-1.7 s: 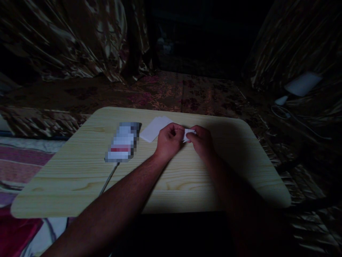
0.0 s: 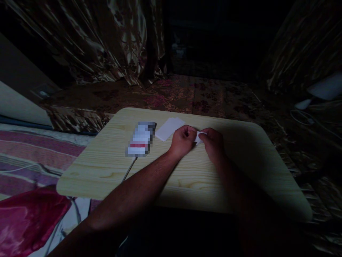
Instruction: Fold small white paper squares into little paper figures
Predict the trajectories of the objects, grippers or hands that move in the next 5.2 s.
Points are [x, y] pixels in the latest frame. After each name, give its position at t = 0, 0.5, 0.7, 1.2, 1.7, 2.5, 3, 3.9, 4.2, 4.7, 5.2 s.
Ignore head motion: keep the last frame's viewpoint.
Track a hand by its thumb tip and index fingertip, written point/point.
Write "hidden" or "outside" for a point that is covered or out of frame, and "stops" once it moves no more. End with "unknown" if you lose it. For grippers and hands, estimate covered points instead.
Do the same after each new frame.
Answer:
right hand: [200, 134]/[200, 135] [201, 133]/[200, 134] [200, 133]/[200, 134] [201, 134]/[200, 135] [199, 136]/[198, 135] [198, 136]/[198, 136] [198, 137]/[197, 136] [199, 136]/[198, 136] [199, 136]/[198, 136] [204, 127]/[203, 136] [203, 130]/[203, 129]

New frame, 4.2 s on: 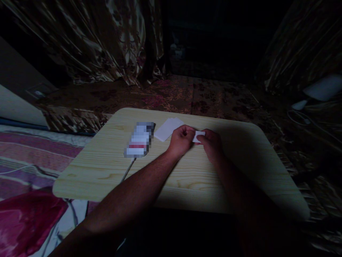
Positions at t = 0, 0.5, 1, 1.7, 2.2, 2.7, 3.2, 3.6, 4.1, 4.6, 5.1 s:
left hand: [196, 130]/[194, 134] [197, 131]/[196, 135] [192, 129]/[191, 131] [193, 130]/[191, 129] [194, 131]/[191, 129] [196, 135]/[194, 132] [197, 136]/[196, 133] [198, 139]/[196, 134] stops
right hand: [198, 137]/[197, 136] [203, 128]/[202, 137] [202, 131]/[202, 130] [197, 136]/[197, 129] [197, 137]/[195, 133] [198, 140]/[196, 138] [198, 138]/[198, 138] [199, 136]/[200, 137] stops

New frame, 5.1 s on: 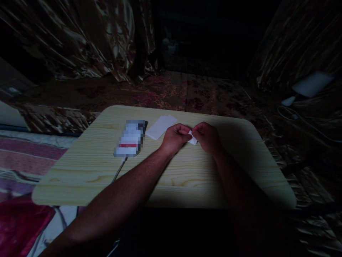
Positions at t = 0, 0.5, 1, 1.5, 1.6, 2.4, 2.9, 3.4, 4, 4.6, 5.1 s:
small folded white paper: [192, 138] [192, 138] [192, 140] [191, 133] [191, 133] [192, 133] [193, 134] [192, 136] [193, 136] [192, 132] [192, 130]
left hand: [194, 137]/[190, 132] [194, 138]/[190, 132] [192, 134]/[190, 135] [189, 129]/[187, 130] [189, 129]/[188, 131] [190, 130]/[188, 131] [191, 130]/[189, 131] [192, 130]/[190, 132] [192, 131]/[190, 132] [190, 130]/[188, 131] [188, 128]/[187, 129]

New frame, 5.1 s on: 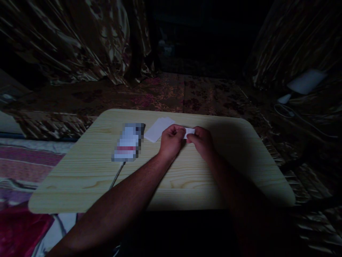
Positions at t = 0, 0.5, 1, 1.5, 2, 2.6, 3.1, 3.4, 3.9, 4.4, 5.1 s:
small folded white paper: [189, 132] [190, 134] [191, 135] [191, 140] [190, 140] [189, 133] [189, 133] [186, 128] stops
left hand: [186, 129]/[184, 131] [187, 131]/[186, 132] [188, 132]/[186, 133] [189, 133]/[188, 135] [187, 135]/[186, 136] [185, 130]/[184, 132] [189, 134]/[186, 135] [188, 131]/[182, 132] [190, 135]/[189, 135] [189, 134]/[189, 135] [189, 130]/[186, 134]
right hand: [189, 137]/[189, 137] [189, 137]/[189, 136] [189, 137]/[189, 136] [191, 133]/[190, 136] [190, 134]/[190, 136] [187, 136]/[188, 134] [193, 132]/[190, 129] [194, 129]/[195, 130] [192, 133]/[191, 132] [193, 133]/[189, 134] [191, 132]/[193, 135]

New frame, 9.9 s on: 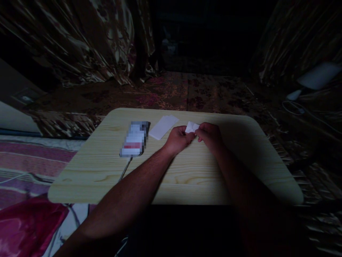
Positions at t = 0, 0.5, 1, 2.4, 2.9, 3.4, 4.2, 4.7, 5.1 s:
left hand: [196, 135]/[194, 137] [197, 135]/[194, 138] [197, 137]/[194, 139] [196, 134]/[194, 136] [195, 133]/[192, 135] [195, 134]/[193, 135] [194, 130]/[189, 132] stops

